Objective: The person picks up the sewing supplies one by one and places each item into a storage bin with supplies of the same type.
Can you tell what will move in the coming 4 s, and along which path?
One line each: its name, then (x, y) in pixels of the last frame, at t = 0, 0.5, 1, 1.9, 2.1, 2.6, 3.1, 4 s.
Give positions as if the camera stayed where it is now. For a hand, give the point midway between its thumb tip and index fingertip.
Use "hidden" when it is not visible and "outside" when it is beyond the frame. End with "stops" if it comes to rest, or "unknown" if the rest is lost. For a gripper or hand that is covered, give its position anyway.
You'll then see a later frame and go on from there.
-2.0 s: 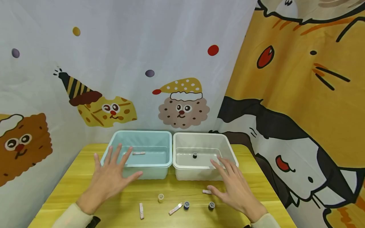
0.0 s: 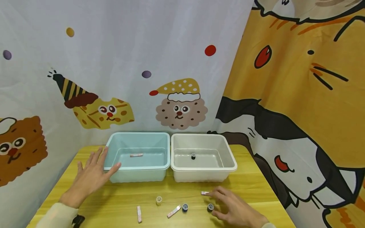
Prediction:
dark green thread spool: (210, 208) (210, 208) (210, 208) (210, 206) (210, 204) (209, 199) (209, 191) (207, 170)
right hand: (209, 206) (207, 208) (208, 210) (209, 210) (209, 208) (208, 202) (208, 195) (206, 173)

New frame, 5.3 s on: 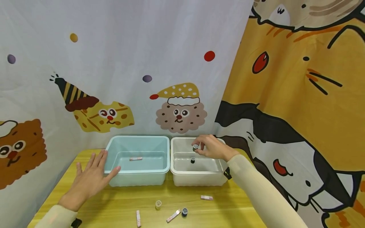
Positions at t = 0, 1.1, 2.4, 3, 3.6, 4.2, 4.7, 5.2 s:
dark green thread spool: (196, 148) (189, 145) (187, 159) stops
right hand: (194, 149) (189, 147) (190, 145) (195, 148) (199, 158) (201, 169) (202, 177) (202, 185)

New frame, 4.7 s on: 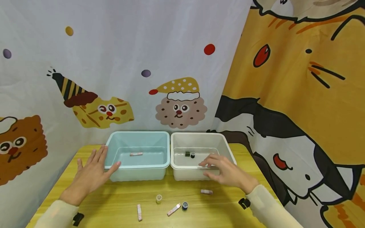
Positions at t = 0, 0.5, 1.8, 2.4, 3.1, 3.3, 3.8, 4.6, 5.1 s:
right hand: (203, 172) (203, 180) (205, 194) (206, 193) (206, 193) (206, 193) (207, 193) (206, 193) (203, 192)

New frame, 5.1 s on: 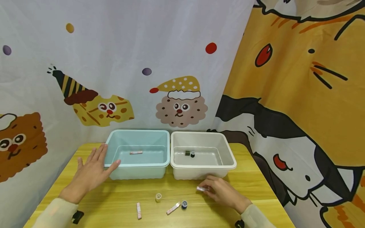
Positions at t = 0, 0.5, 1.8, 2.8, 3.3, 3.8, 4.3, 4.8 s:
pink and white sewing clip: (202, 189) (199, 188) (190, 185) (174, 176) (169, 167) (162, 158) (157, 150) (153, 144)
right hand: (203, 191) (200, 191) (192, 188) (175, 179) (170, 169) (163, 160) (158, 153) (154, 146)

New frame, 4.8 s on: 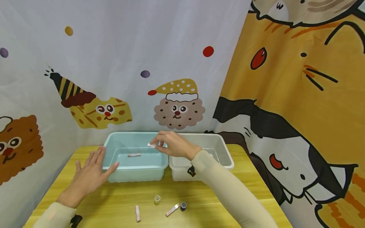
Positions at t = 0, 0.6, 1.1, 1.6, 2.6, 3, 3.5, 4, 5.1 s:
pink and white sewing clip: (152, 146) (147, 140) (143, 138) (144, 138) (152, 158) stops
right hand: (153, 148) (147, 142) (144, 140) (145, 136) (149, 137) (151, 138) (153, 140) (156, 143) (163, 153)

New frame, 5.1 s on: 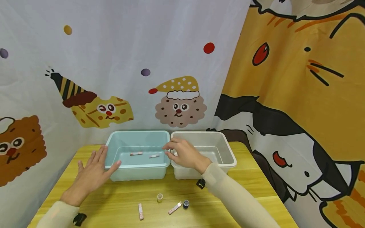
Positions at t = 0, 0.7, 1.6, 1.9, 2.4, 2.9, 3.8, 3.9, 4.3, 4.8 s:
right hand: (165, 152) (168, 161) (171, 171) (172, 175) (174, 182) (177, 189) (181, 203) (181, 205) (184, 207) (184, 208)

